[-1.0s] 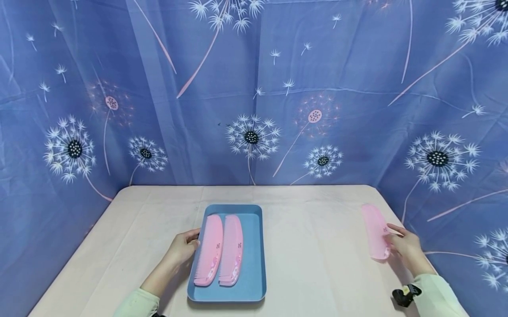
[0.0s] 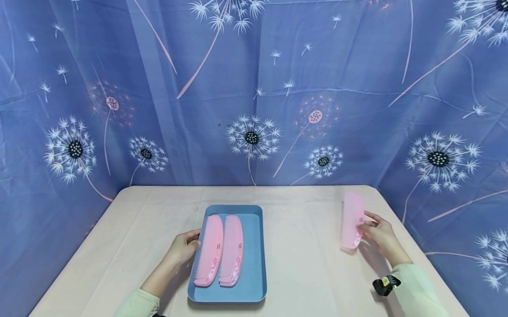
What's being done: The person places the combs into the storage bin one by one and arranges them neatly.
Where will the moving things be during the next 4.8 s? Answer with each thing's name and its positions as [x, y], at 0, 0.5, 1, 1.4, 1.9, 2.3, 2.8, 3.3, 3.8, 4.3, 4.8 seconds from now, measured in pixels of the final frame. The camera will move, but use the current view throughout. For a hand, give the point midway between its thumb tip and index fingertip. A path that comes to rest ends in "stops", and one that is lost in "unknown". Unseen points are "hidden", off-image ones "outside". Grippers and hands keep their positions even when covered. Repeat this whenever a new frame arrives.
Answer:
translucent pink comb: [352, 220] [342, 215] [331, 214] [323, 214] [314, 215] [307, 215] [295, 214] [278, 215] [263, 224] [249, 229] [237, 237]
right hand: [364, 220] [353, 216] [343, 214] [334, 214] [325, 213] [319, 213] [305, 211] [289, 213] [273, 219] [259, 223] [247, 229]

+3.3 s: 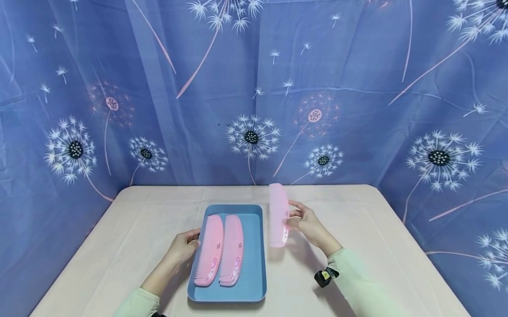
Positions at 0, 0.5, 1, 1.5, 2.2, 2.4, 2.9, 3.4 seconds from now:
translucent pink comb: [278, 215] [263, 223] [248, 229] [237, 236] [233, 244] [233, 246] stops
right hand: [289, 212] [273, 218] [259, 223] [247, 229] [242, 237] [242, 237] stops

